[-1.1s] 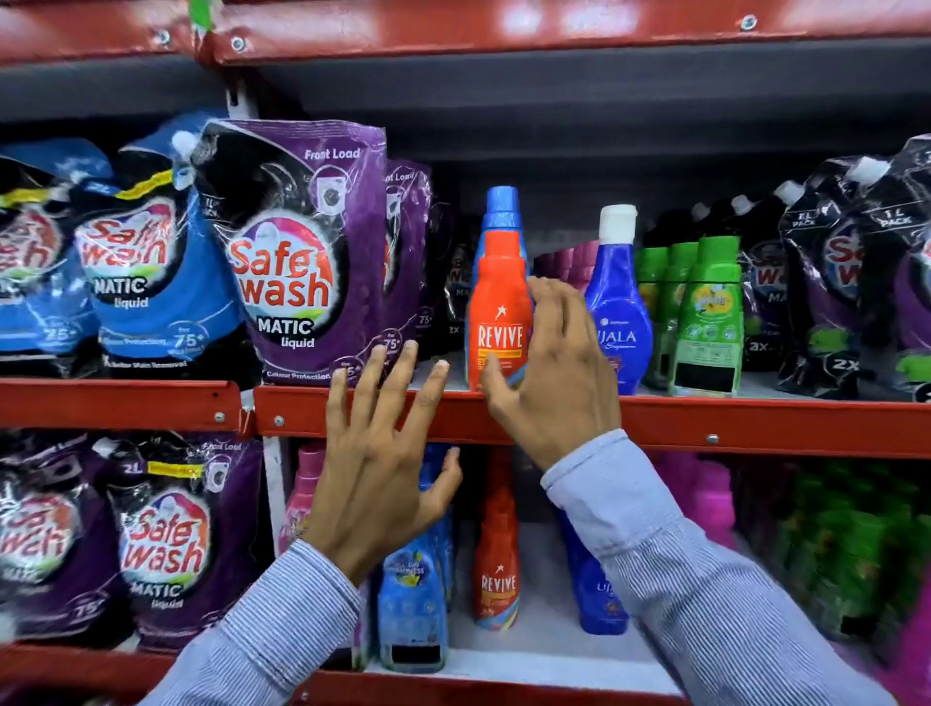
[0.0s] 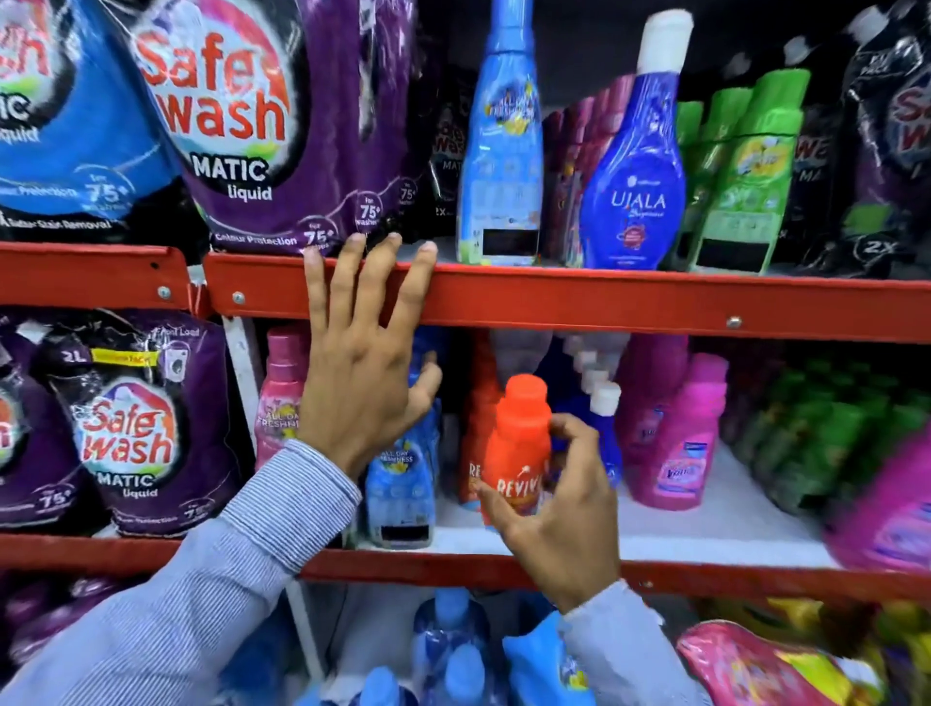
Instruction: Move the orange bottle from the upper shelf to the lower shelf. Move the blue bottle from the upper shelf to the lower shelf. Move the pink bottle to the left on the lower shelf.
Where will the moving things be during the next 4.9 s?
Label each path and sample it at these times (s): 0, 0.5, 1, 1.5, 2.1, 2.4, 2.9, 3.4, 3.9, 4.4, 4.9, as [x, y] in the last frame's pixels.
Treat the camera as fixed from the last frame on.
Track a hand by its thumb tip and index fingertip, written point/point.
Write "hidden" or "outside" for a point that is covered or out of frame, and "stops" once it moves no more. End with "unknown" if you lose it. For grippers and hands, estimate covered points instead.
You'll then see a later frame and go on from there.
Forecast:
orange Revive bottle: [516, 451] [488, 486] [489, 496] stops
blue Ujala bottle with white cap: [637, 160] [637, 160] [637, 160] [637, 160] [651, 154] [793, 142] [636, 460] [609, 487] [627, 491] stops
pink Vanish bottle: [895, 509] [895, 509] [895, 509] [895, 509] [895, 509] [895, 509] [895, 509] [895, 509] [895, 509] [928, 489] [874, 471]
left hand: [431, 357]/[417, 243] [434, 360]/[418, 242] [440, 357]/[418, 243] [549, 348]/[532, 238] [545, 351]/[547, 248] [553, 344]/[549, 249] [554, 343]/[545, 252] [550, 351]/[545, 255] [683, 484]/[671, 393] [711, 635]/[679, 562] [689, 646]/[656, 570]
right hand: [477, 491]/[541, 421] [458, 509]/[511, 460] [465, 506]/[525, 440] [630, 260]/[711, 170] [596, 210]/[720, 102] [699, 203]/[892, 98] [595, 501]/[661, 427] [571, 529]/[628, 470] [663, 538]/[723, 482] [853, 533]/outside [812, 523]/[906, 510]

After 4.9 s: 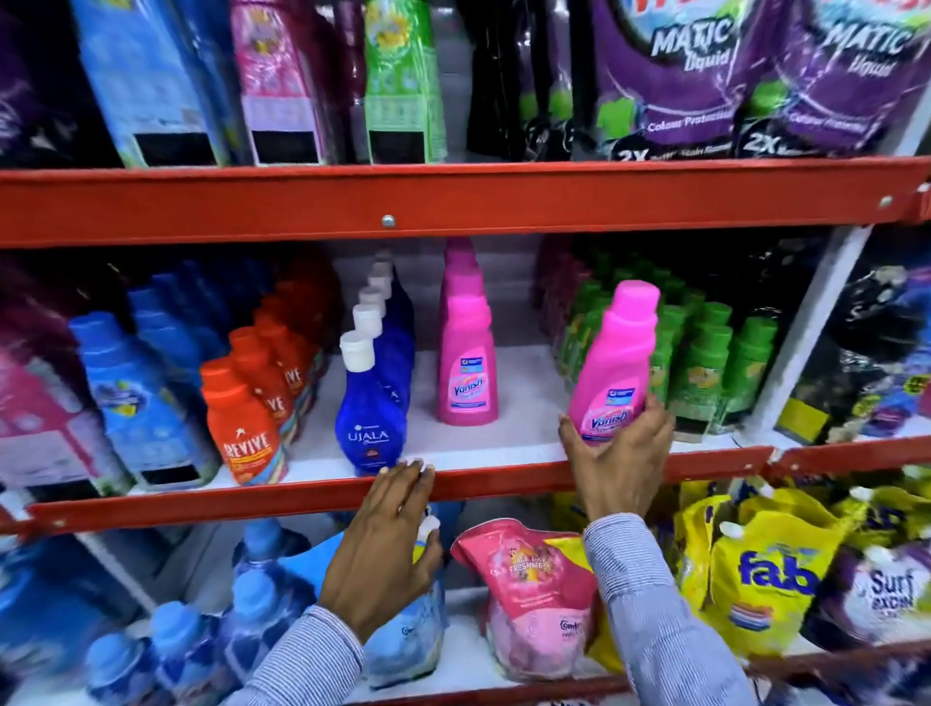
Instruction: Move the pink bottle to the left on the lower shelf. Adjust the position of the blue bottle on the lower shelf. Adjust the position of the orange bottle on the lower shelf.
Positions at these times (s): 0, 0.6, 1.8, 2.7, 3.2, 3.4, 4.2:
orange Revive bottle: [242, 426] [242, 426] [242, 426] [242, 426] [241, 427] [243, 425] [219, 426]
pink Vanish bottle: [614, 367] [476, 376] stops
left hand: [431, 543]/[425, 480] [424, 546]/[424, 477] [348, 452]/[340, 410] [218, 466]/[196, 442] [229, 464]/[222, 422] [226, 463]/[225, 421] [276, 466]/[278, 446]
right hand: [563, 421]/[642, 399] [438, 426]/[508, 398] [404, 445]/[400, 416] [292, 470]/[287, 441] [267, 463]/[274, 438] [264, 465]/[275, 439] [365, 453]/[369, 455]

